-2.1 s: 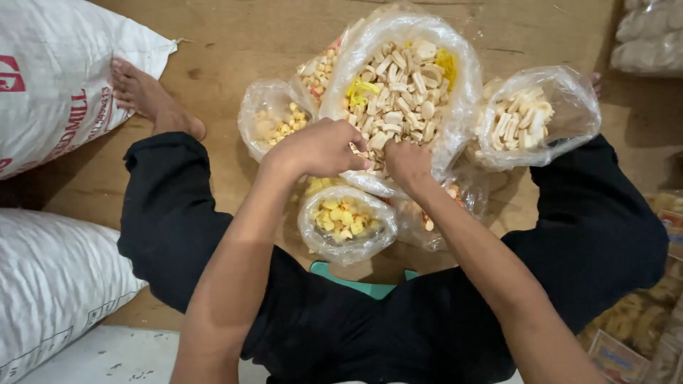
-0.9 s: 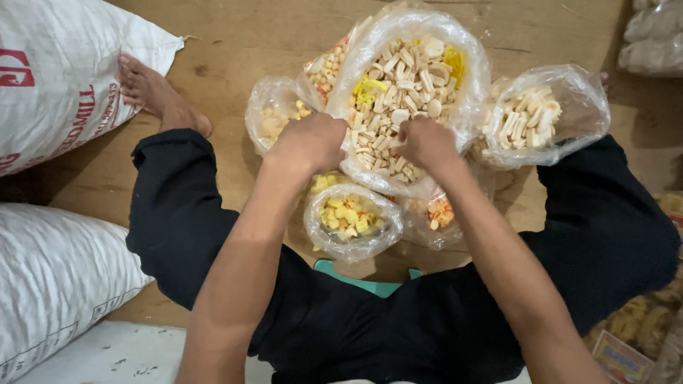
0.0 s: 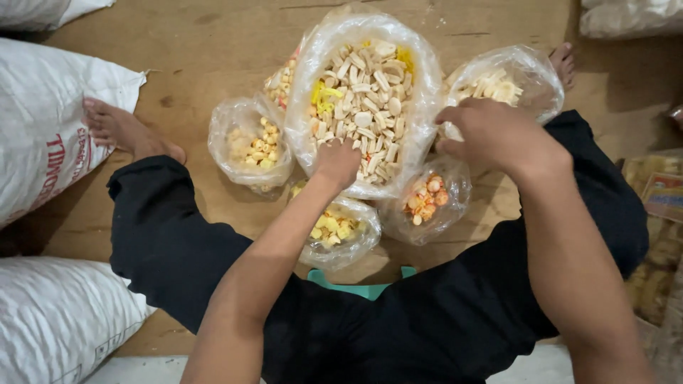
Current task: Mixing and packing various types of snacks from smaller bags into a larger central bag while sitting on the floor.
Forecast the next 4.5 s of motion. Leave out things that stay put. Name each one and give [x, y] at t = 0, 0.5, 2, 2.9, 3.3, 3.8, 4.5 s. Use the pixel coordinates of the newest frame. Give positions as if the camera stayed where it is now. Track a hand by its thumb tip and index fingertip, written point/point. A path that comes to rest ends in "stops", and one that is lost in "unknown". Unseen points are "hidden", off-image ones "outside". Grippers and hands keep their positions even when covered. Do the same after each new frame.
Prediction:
left hand: [345, 170]/[349, 166] [400, 139]/[405, 121] [344, 150]/[340, 128] [299, 152]/[291, 130] [301, 153]/[297, 134] [303, 154]/[298, 133] [319, 145]/[317, 136]
right hand: [441, 143]/[438, 122] [411, 133]/[407, 110] [376, 156]/[371, 156] [368, 159]/[370, 159] [376, 156]/[377, 160] [369, 157]/[374, 165] [332, 125]/[324, 135]

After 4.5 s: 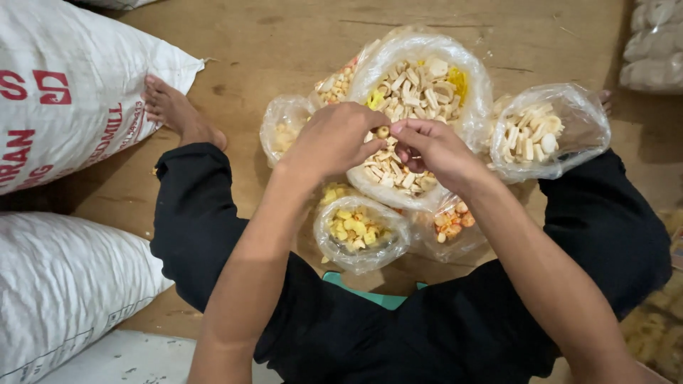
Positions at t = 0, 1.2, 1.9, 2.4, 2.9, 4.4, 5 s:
left hand: [382, 145]/[380, 137] [328, 159]/[317, 116] [324, 158]/[314, 133] [334, 165]/[324, 139] [332, 161]/[324, 141] [367, 132]/[364, 126] [298, 140]/[292, 133]
right hand: [396, 129]/[385, 138] [376, 164]/[362, 154] [377, 167]/[380, 166] [376, 168]/[382, 165] [392, 168]/[388, 160] [381, 117]/[373, 125] [387, 167]/[384, 162]

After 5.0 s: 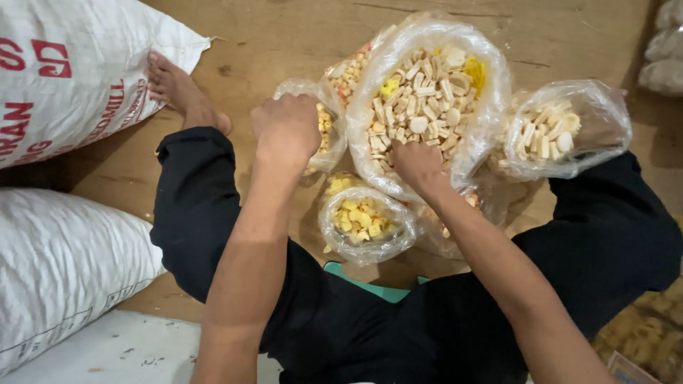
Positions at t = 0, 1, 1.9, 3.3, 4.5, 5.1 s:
left hand: [309, 125]/[302, 117] [375, 129]/[380, 111] [326, 114]/[321, 108] [360, 152]/[348, 129] [388, 147]/[384, 148] [391, 153]/[383, 146]
right hand: [396, 158]/[392, 152] [409, 118]/[408, 112] [557, 105]/[551, 113] [373, 139]/[378, 132] [419, 228]/[419, 204] [421, 218]/[422, 197]

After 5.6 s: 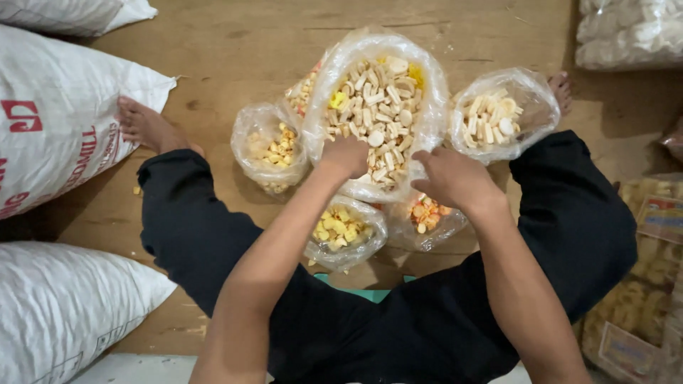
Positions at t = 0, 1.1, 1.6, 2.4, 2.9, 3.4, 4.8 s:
left hand: [363, 164]/[359, 161] [333, 191]/[328, 173] [324, 175]/[325, 158] [324, 181]/[323, 169] [324, 180]/[327, 171] [326, 180]/[329, 172] [322, 174]/[324, 165]
right hand: [416, 185]/[417, 161] [412, 189]/[402, 176] [360, 191]/[353, 172] [388, 152]/[389, 148] [388, 146]/[386, 134] [384, 159]/[381, 145] [391, 132]/[394, 134]

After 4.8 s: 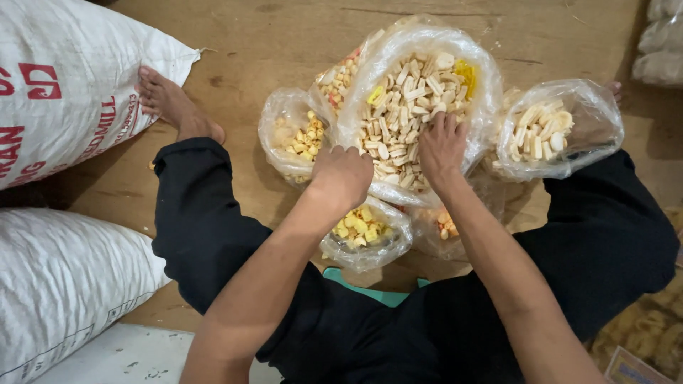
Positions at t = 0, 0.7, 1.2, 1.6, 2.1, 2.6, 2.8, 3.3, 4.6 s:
left hand: [357, 178]/[358, 167] [357, 179]/[359, 169] [356, 181]/[359, 167] [408, 157]/[410, 127] [360, 183]/[355, 166] [362, 185]/[355, 169] [361, 187]/[355, 175] [353, 188]/[346, 174] [362, 192]/[357, 179]
right hand: [428, 136]/[431, 138] [421, 140]/[429, 142] [421, 138]/[421, 133] [426, 144]/[420, 127] [406, 210]/[399, 206] [424, 147]/[426, 151] [422, 150]/[424, 155] [425, 146]/[427, 152] [424, 158]/[422, 155]

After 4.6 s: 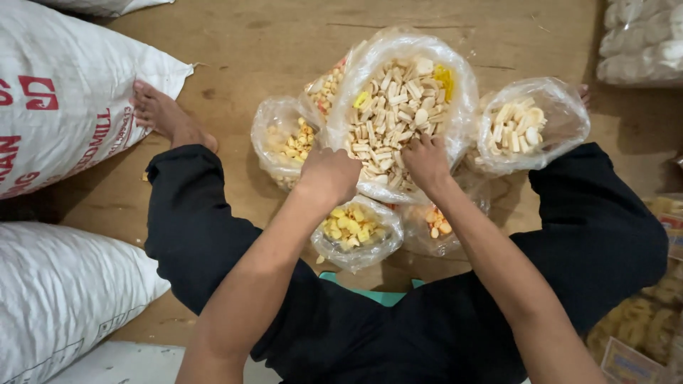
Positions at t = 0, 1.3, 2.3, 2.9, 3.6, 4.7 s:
left hand: [351, 190]/[346, 178] [397, 145]/[405, 127] [373, 176]/[406, 150] [340, 188]/[349, 155] [335, 180]/[336, 147] [324, 157]/[317, 132]
right hand: [410, 159]/[408, 156] [406, 139]/[403, 135] [403, 172]/[398, 173] [433, 164]/[429, 151] [408, 165]/[412, 167] [407, 157]/[415, 153]

